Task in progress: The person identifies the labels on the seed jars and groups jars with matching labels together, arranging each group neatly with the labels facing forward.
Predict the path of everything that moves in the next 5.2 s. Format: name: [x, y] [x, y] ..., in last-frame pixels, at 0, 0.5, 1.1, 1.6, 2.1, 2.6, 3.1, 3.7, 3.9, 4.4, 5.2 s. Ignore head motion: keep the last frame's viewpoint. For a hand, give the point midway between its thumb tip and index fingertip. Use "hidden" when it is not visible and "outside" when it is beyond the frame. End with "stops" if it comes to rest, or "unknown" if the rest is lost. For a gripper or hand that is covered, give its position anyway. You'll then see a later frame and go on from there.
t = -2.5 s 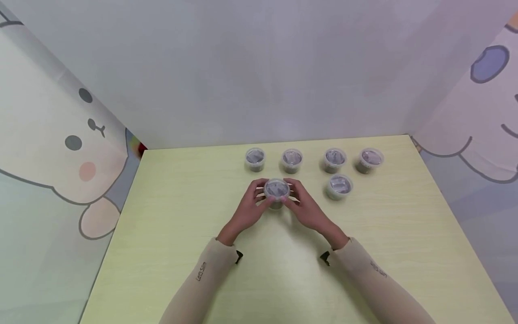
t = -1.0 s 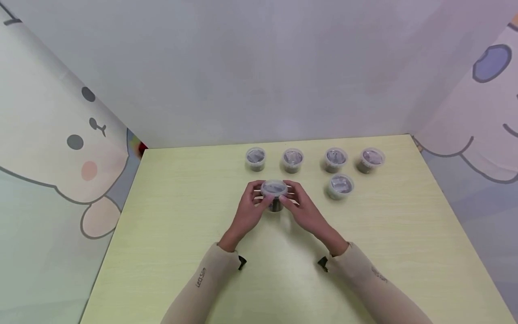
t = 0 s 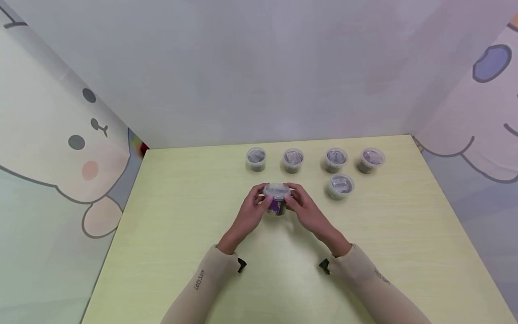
clear seed jar with purple label: [277, 198] [273, 196] [277, 198] [277, 200] [273, 198] [276, 199] [275, 202] [273, 200] [272, 200] [260, 198] [227, 189]
left hand: [271, 191] [268, 190] [269, 193] [271, 192] [267, 191] [268, 193] [267, 192] [267, 194] [266, 195] [254, 193] [219, 185]
right hand: [286, 191] [283, 192] [286, 192] [286, 192] [284, 193] [283, 192] [285, 193] [281, 193] [280, 194] [267, 191] [231, 183]

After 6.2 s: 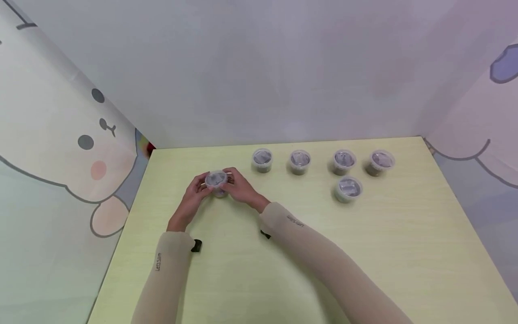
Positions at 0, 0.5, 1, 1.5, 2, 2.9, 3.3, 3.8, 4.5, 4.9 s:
left hand: [208, 179] [204, 176] [202, 173] [197, 172] [208, 169] [247, 167] [253, 164] [253, 160] [253, 163] [251, 166]
right hand: [219, 178] [215, 174] [214, 172] [222, 174] [240, 176] [266, 170] [269, 165] [269, 162] [266, 161] [264, 161]

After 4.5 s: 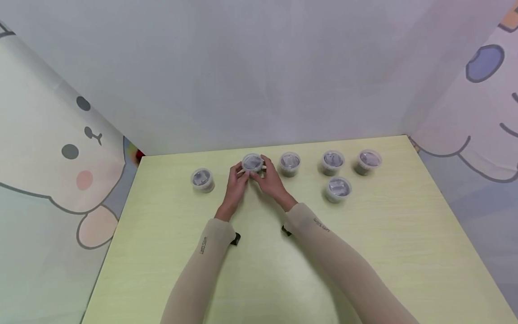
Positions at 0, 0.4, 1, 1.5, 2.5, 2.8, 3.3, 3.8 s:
clear seed jar with teal label: [253, 166] [252, 168] [256, 175] [258, 185] [257, 189] [260, 192] [261, 194] [262, 198]
left hand: [244, 167] [242, 169] [244, 175] [248, 179] [251, 185] [254, 187] [252, 186] [255, 190]
right hand: [256, 164] [255, 164] [260, 170] [263, 178] [264, 183] [265, 184] [269, 184] [270, 185]

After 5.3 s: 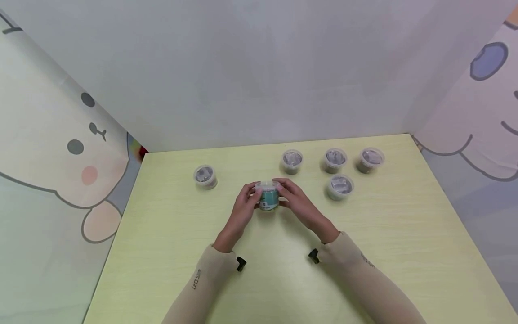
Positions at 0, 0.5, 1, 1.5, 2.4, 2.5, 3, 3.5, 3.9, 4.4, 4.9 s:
clear seed jar with teal label: [268, 196] [267, 194] [268, 195] [268, 197] [252, 181] [250, 180] [247, 177] [244, 176] [243, 175] [245, 174] [248, 173]
left hand: [260, 187] [259, 187] [257, 187] [259, 188] [243, 175] [241, 173] [237, 171] [235, 172] [235, 172] [237, 171] [239, 171]
right hand: [275, 183] [274, 185] [275, 184] [273, 186] [256, 174] [254, 172] [249, 169] [246, 170] [246, 170] [248, 169] [251, 169]

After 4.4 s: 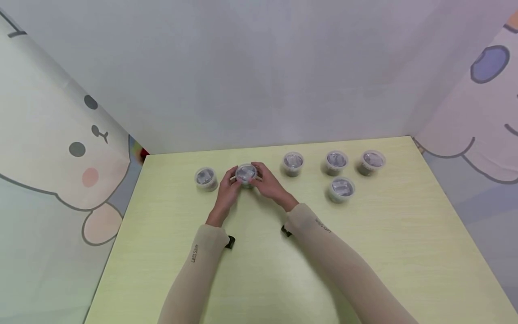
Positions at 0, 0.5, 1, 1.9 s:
left hand: [238, 173] [240, 173] [238, 174] [274, 185]
right hand: [249, 171] [252, 171] [264, 173] [299, 176]

